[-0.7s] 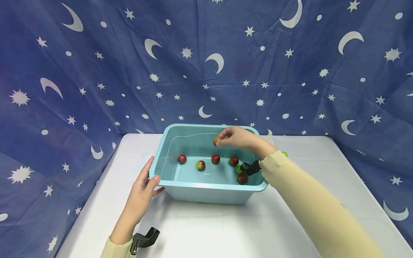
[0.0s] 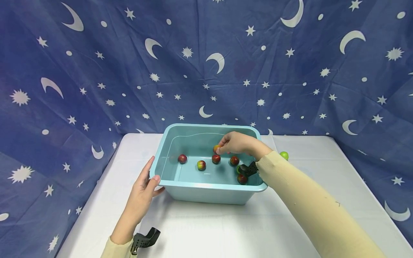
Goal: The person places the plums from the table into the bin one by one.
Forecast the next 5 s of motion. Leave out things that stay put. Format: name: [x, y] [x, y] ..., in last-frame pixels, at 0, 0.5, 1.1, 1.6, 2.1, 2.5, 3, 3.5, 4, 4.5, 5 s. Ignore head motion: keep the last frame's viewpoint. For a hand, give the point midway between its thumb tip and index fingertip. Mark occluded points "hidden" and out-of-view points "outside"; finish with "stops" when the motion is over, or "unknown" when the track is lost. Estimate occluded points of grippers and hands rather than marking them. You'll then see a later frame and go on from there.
red and yellow plum: [217, 149] [202, 181] stops
right hand: [217, 151] [227, 133] [267, 127] [276, 137] [282, 144] [286, 149] [285, 154] [284, 156] [284, 156] [286, 156] [288, 149]

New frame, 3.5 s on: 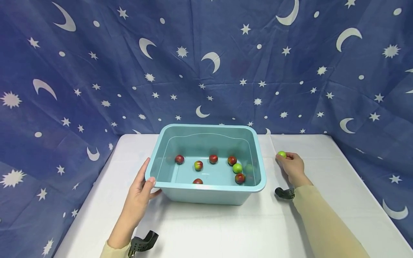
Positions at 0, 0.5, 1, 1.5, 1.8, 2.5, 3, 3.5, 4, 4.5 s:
green plum: [281, 156] [281, 155] [282, 155] [286, 150] [284, 136] [262, 117] [240, 114] [220, 122] [213, 129] [209, 137]
right hand: [282, 155] [282, 155] [283, 155] [285, 148] [283, 135] [260, 117] [239, 114] [220, 122] [214, 131] [209, 139]

